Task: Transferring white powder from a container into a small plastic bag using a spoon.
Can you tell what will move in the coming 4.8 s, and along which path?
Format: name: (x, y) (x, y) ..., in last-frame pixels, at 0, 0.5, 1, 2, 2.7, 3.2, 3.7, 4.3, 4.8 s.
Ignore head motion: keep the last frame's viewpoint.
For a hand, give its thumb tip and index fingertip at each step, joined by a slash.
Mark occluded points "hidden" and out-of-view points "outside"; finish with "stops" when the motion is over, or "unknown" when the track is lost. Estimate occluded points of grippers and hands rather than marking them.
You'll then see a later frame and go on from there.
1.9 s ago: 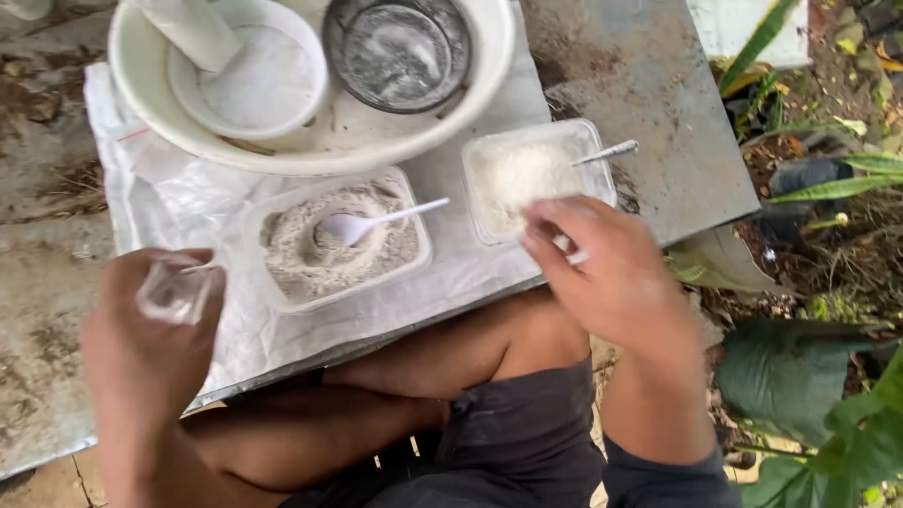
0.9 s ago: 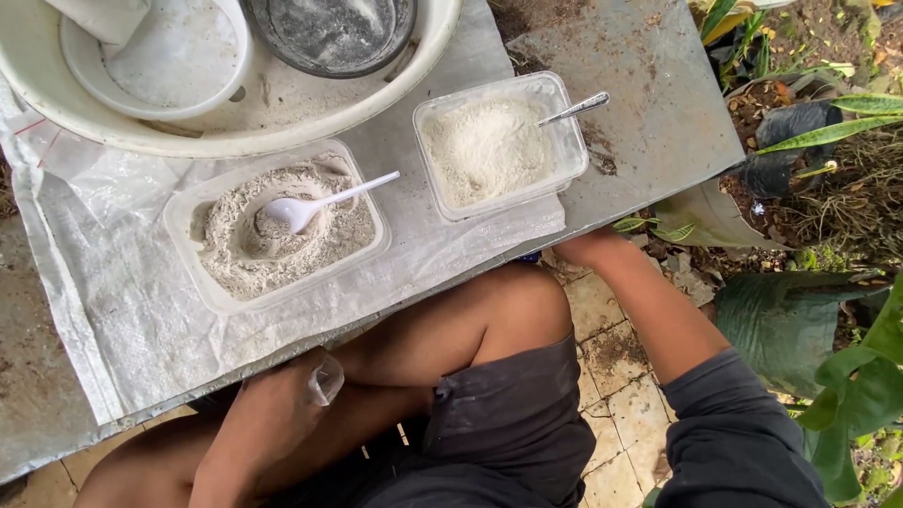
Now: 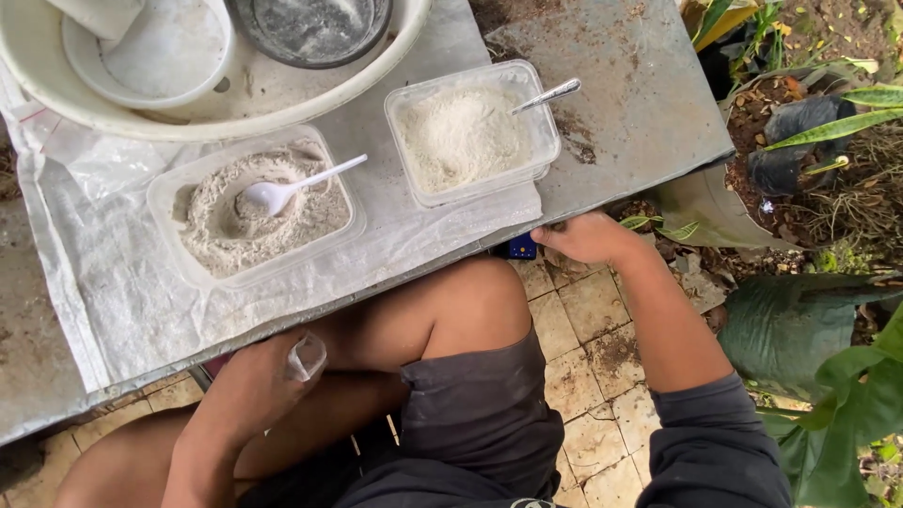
small clear zip bag: (305, 358) (305, 363) (301, 400) (104, 439) (230, 431) (226, 428) (304, 372) (204, 422) (131, 316)
left hand: (316, 351)/(304, 365) (319, 353)/(317, 353) (313, 408)/(315, 375) (179, 440)/(146, 403) (267, 440)/(265, 404) (269, 441)/(271, 410) (326, 384)/(314, 365) (257, 431)/(247, 396) (181, 287)/(115, 280)
right hand: (530, 233)/(582, 254) (527, 237)/(546, 231) (527, 265)/(540, 252) (408, 264)/(434, 289) (541, 259)/(531, 262) (481, 325)/(491, 299) (424, 299)/(441, 282) (363, 252)/(390, 191) (345, 202)/(379, 175)

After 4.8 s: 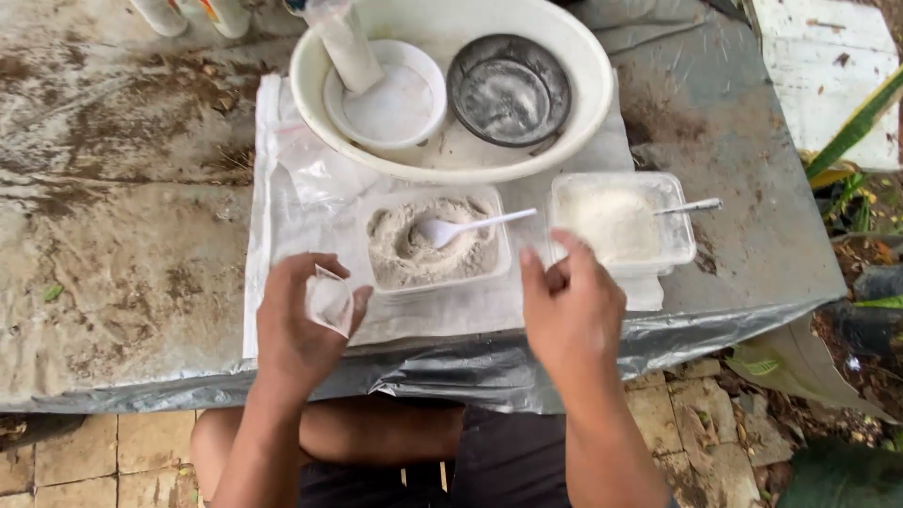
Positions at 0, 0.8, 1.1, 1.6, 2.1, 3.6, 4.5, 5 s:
small clear zip bag: (329, 302) (351, 293) (374, 290) (314, 265) (330, 268) (324, 237) (347, 251) (332, 272)
white plastic spoon: (473, 224) (473, 224) (473, 224) (473, 224) (473, 224) (454, 212) (464, 199) (486, 192)
left hand: (366, 290)/(332, 270) (368, 262)/(362, 252) (368, 259)/(375, 261) (342, 240)/(323, 241) (360, 246)/(335, 239) (358, 222)/(332, 206) (372, 239)/(355, 216) (354, 247)/(323, 232)
right hand: (524, 255)/(553, 241) (327, 359)/(356, 312) (340, 365)/(394, 334) (528, 282)/(543, 275) (495, 375)/(502, 353) (464, 200)/(455, 208) (468, 175)/(462, 170) (508, 151)/(500, 145)

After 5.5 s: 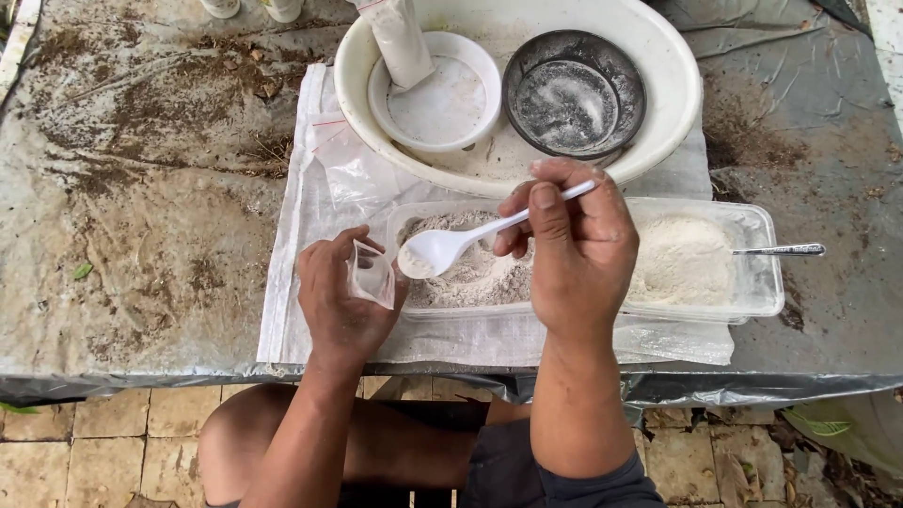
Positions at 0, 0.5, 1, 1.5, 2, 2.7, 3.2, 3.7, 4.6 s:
small clear zip bag: (371, 274) (375, 274) (360, 269) (378, 276) (379, 278) (381, 278) (379, 277) (378, 265) (398, 244)
white plastic spoon: (487, 230) (466, 242) (468, 224) (478, 211) (495, 204) (467, 248) (476, 221) (489, 212) (472, 213)
left hand: (397, 259)/(364, 233) (401, 267)/(372, 232) (389, 249)/(357, 220) (415, 268)/(382, 227) (418, 268)/(386, 230) (414, 272)/(383, 232) (416, 268)/(384, 233) (402, 273)/(387, 221) (425, 264)/(420, 207)
right hand: (544, 188)/(530, 171) (487, 234)/(478, 217) (487, 198)/(480, 185) (495, 190)/(486, 181) (531, 171)/(522, 162) (492, 244)/(483, 226) (487, 200)/(480, 192) (512, 173)/(506, 171) (498, 214)/(497, 197)

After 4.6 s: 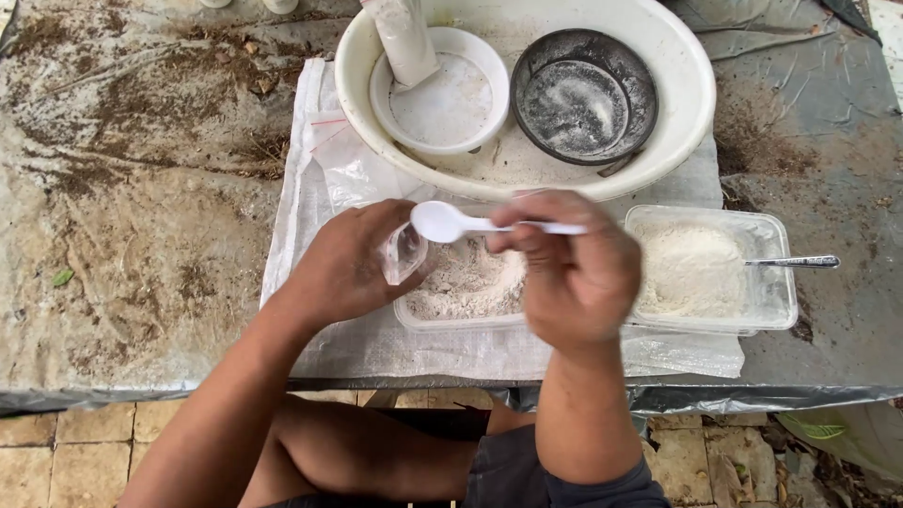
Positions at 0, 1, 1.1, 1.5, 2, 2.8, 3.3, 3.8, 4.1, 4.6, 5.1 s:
white plastic spoon: (487, 224) (497, 218) (511, 212) (512, 209) (533, 207) (528, 236) (527, 248) (480, 261) (518, 225) (516, 216) (519, 216)
right hand: (516, 228)/(514, 208) (513, 195)/(510, 184) (540, 183)/(535, 170) (571, 190)/(577, 171) (570, 213)/(569, 206) (518, 245)/(519, 223) (525, 236)/(532, 225) (470, 259)/(479, 254) (521, 213)/(521, 201) (528, 204)/(520, 193) (533, 196)/(522, 184)

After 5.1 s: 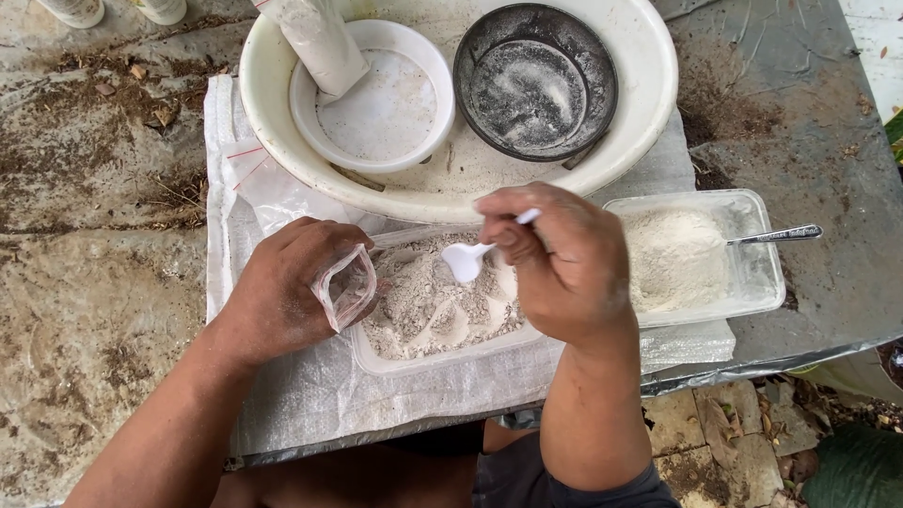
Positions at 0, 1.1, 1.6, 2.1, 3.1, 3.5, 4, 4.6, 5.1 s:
white plastic spoon: (483, 248) (408, 283) (460, 250) (499, 231) (462, 247) (489, 235) (437, 264) (478, 240) (516, 228)
right hand: (496, 223)/(481, 210) (425, 306)/(430, 285) (472, 227)/(465, 219) (566, 185)/(555, 177) (480, 218)/(465, 216) (523, 191)/(510, 187) (477, 264)/(467, 245) (493, 211)/(483, 215) (581, 178)/(567, 181)

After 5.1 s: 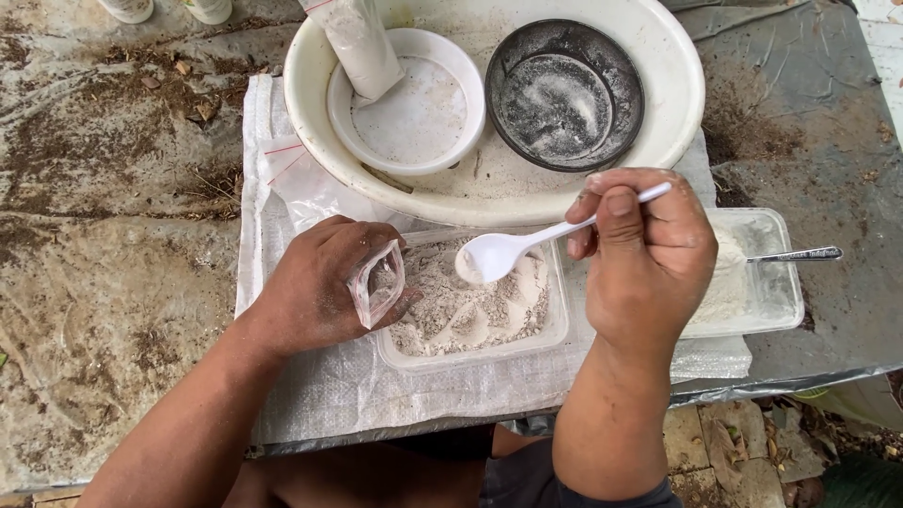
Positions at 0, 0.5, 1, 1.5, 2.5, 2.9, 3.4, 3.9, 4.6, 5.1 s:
small clear zip bag: (377, 284) (377, 284) (298, 240) (376, 286) stops
white plastic spoon: (547, 233) (421, 286) (505, 252) (501, 249) (477, 265) (510, 242) (502, 250) (526, 242) (524, 253) (495, 251)
left hand: (414, 297)/(401, 241) (408, 302)/(402, 245) (359, 264)/(333, 220) (414, 300)/(395, 239) stops
right hand: (614, 188)/(599, 190) (432, 330)/(437, 307) (525, 233)/(513, 230) (526, 217)/(511, 219) (493, 248)/(485, 244) (539, 211)/(524, 216) (525, 211)/(511, 217) (604, 196)/(591, 195) (589, 248)/(571, 242) (512, 218)/(501, 224)

